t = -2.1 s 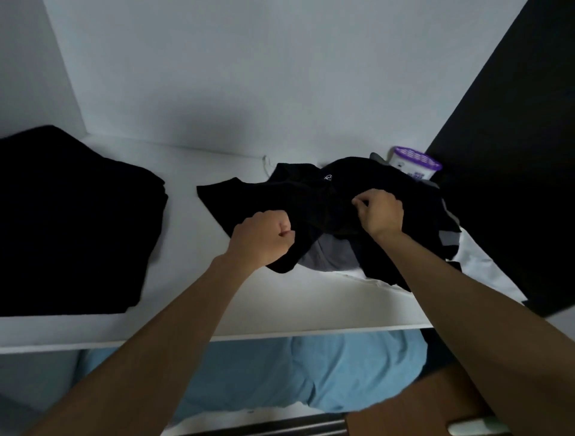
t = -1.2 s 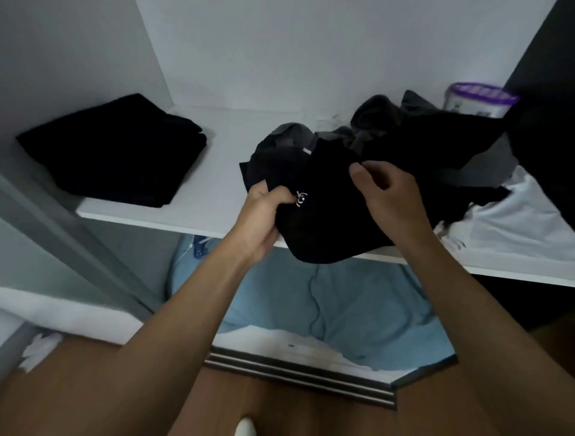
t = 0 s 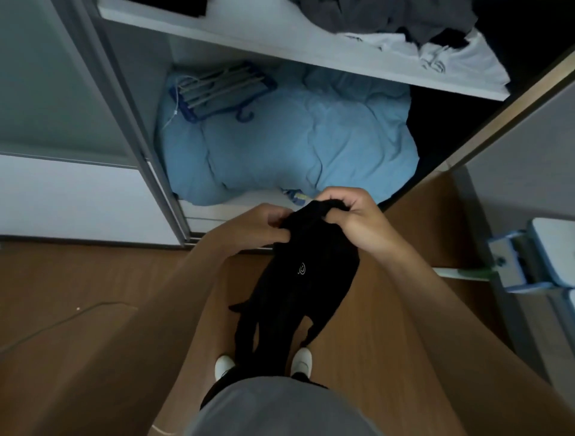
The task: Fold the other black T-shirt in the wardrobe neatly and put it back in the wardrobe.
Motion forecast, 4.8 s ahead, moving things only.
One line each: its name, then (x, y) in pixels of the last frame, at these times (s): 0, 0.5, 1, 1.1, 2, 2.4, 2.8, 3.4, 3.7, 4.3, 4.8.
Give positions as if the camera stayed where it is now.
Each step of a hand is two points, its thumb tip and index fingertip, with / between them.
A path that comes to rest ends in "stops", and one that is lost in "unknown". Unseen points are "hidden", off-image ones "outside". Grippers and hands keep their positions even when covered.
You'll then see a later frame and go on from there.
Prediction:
black T-shirt with small white logo: (301, 274) (313, 268) (342, 250) (346, 244) (347, 278) (353, 278) (360, 274) (322, 301) (332, 287) (336, 291) (319, 295)
left hand: (291, 237)/(304, 232) (315, 212)/(324, 221) (343, 209)/(337, 207) (332, 220)/(331, 211) (328, 263)/(319, 273) (306, 268)/(293, 277) (321, 271)/(300, 270) (325, 236)/(333, 247) (336, 237)/(335, 240) (345, 241)/(333, 240) (330, 239)/(317, 230)
right hand: (329, 218)/(311, 212) (346, 253)/(353, 268) (355, 200)/(350, 209) (364, 189)/(359, 202) (378, 215)/(372, 225) (412, 224)/(404, 228) (430, 226)/(424, 230) (343, 261)/(335, 249) (333, 285)/(320, 263) (342, 236)/(358, 248) (334, 215)/(342, 240)

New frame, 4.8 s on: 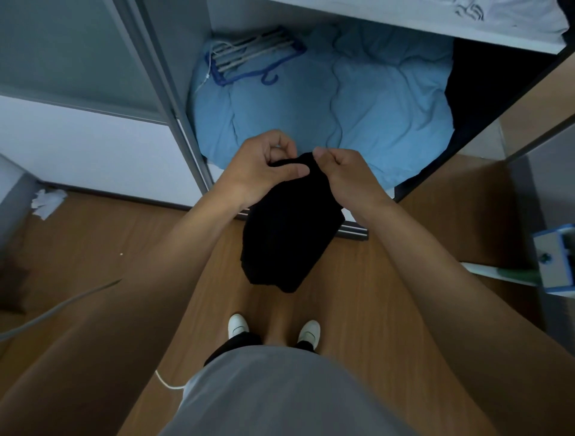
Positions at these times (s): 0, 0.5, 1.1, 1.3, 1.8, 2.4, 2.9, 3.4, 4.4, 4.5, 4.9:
black T-shirt with small white logo: (292, 225) (309, 227) (314, 214) (309, 215) (301, 201) (292, 197) (300, 202) (302, 198) (302, 222) (303, 223) (302, 215)
left hand: (307, 170)/(294, 160) (289, 187)/(286, 180) (282, 238)/(281, 232) (267, 222)/(263, 222) (239, 176)/(243, 183) (235, 152)/(242, 161) (262, 190)/(257, 182) (237, 207)/(247, 206) (218, 154)/(225, 165) (223, 157)/(229, 164) (259, 163)/(264, 160)
right hand: (315, 148)/(319, 173) (293, 170)/(320, 180) (306, 163)/(312, 161) (321, 162)/(321, 156) (340, 150)/(336, 143) (326, 141)/(328, 154) (307, 126)/(327, 139) (302, 141)/(312, 145) (306, 197)/(303, 192) (300, 206)/(298, 200) (292, 179)/(280, 168)

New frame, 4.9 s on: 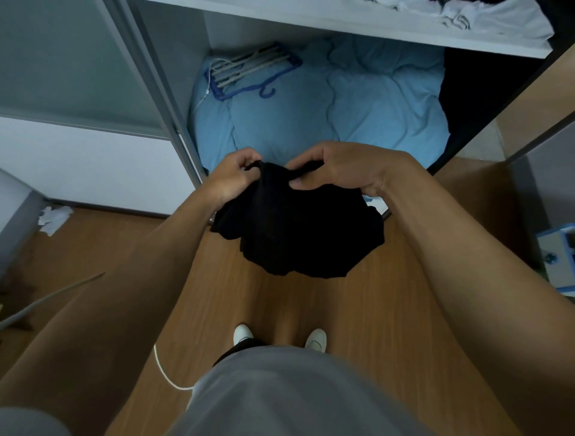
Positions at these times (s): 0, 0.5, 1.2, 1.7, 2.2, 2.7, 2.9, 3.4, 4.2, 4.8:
black T-shirt with small white logo: (301, 223) (310, 227) (327, 214) (309, 235) (305, 221) (301, 242) (300, 237) (289, 245) (232, 207) (205, 188)
left hand: (258, 173)/(262, 171) (279, 187)/(297, 194) (309, 208)/(310, 218) (288, 167)/(290, 178) (288, 179)/(296, 194) (287, 178)/(295, 189) (280, 209)/(289, 208) (265, 210)/(252, 195) (192, 171)/(210, 153) (167, 151)/(182, 147)
right hand: (289, 188)/(278, 178) (293, 165)/(287, 154) (313, 154)/(313, 155) (381, 213)/(359, 213) (317, 213)/(320, 207) (322, 221)/(317, 217) (325, 210)/(316, 207) (324, 213)/(348, 208) (274, 195)/(283, 191) (230, 130)/(225, 121)

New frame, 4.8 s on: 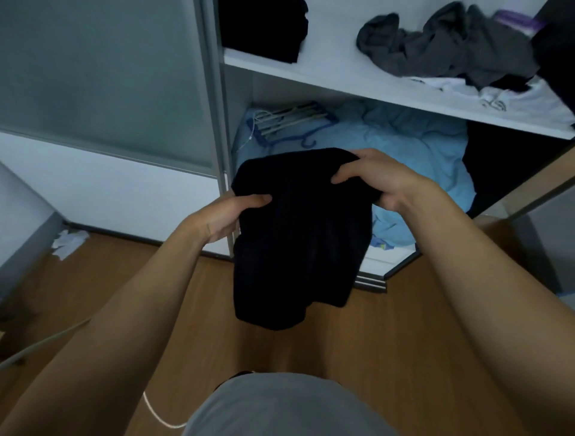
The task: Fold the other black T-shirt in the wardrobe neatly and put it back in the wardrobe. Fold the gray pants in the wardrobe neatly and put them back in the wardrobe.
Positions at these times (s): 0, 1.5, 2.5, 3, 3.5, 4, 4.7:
black T-shirt with small white logo: (301, 234) (340, 67) outside outside outside stops
gray pants: (449, 47) (449, 47) (449, 47) (449, 47) (449, 47) (434, 22) (474, 7)
left hand: (274, 197)/(278, 194) (284, 40)/(289, 29) outside outside outside (397, 49)/(389, 40) (438, 40)/(443, 35)
right hand: (332, 184)/(324, 175) (392, 18)/(379, 41) outside outside outside (431, 54)/(435, 49) (451, 76)/(447, 75)

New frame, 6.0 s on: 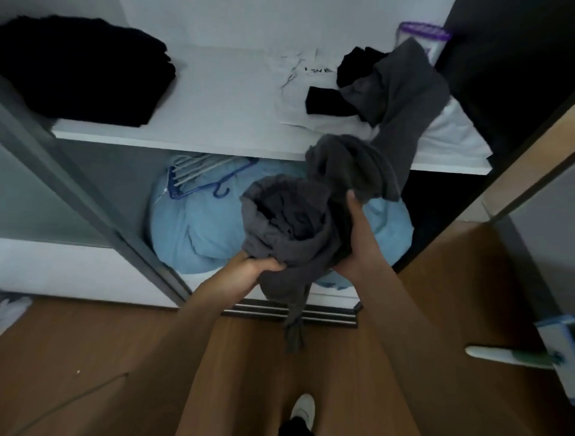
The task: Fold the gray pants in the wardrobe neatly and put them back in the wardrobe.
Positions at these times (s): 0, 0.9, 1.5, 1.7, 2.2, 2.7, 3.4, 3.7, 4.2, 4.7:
gray pants: (323, 198) (189, 386) outside outside outside outside outside outside outside outside
left hand: (288, 265)/(290, 245) (143, 430)/(159, 389) (157, 435)/outside (163, 416)/(184, 388) (189, 380)/(215, 379) (126, 356)/(135, 358) (205, 399)/(210, 417) (212, 420)/(215, 422) outside outside
right hand: (344, 194)/(316, 199) (178, 383)/(179, 366) outside (189, 435)/outside (191, 435)/(208, 403) (333, 414)/(320, 407) outside outside outside outside

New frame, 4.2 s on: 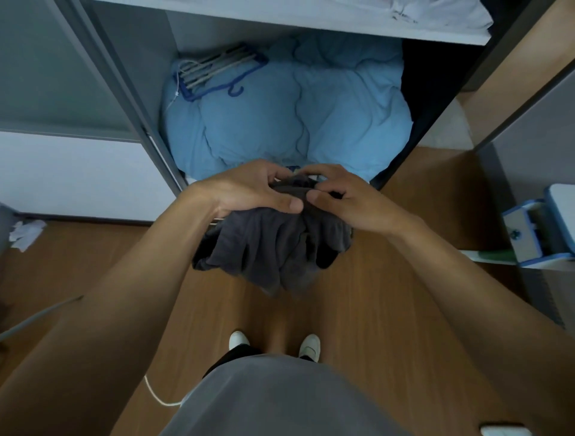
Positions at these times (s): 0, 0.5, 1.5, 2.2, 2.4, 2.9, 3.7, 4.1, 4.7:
gray pants: (274, 236) (273, 245) (272, 199) (286, 219) (296, 214) (318, 209) (306, 234) (309, 229) (302, 236)
left hand: (306, 209)/(305, 199) (275, 200)/(267, 197) (258, 154)/(263, 146) (238, 156)/(237, 169) (260, 143)/(263, 150) (301, 186)/(304, 175) (283, 190)/(289, 201) (293, 169)/(306, 177) (281, 211)/(285, 209)
right hand: (308, 193)/(311, 209) (301, 207)/(324, 217) (259, 235)/(283, 212) (320, 195)/(328, 172) (328, 169)/(344, 154) (353, 153)/(365, 148) (332, 189)/(331, 184) (369, 196)/(334, 205) (349, 190)/(329, 201)

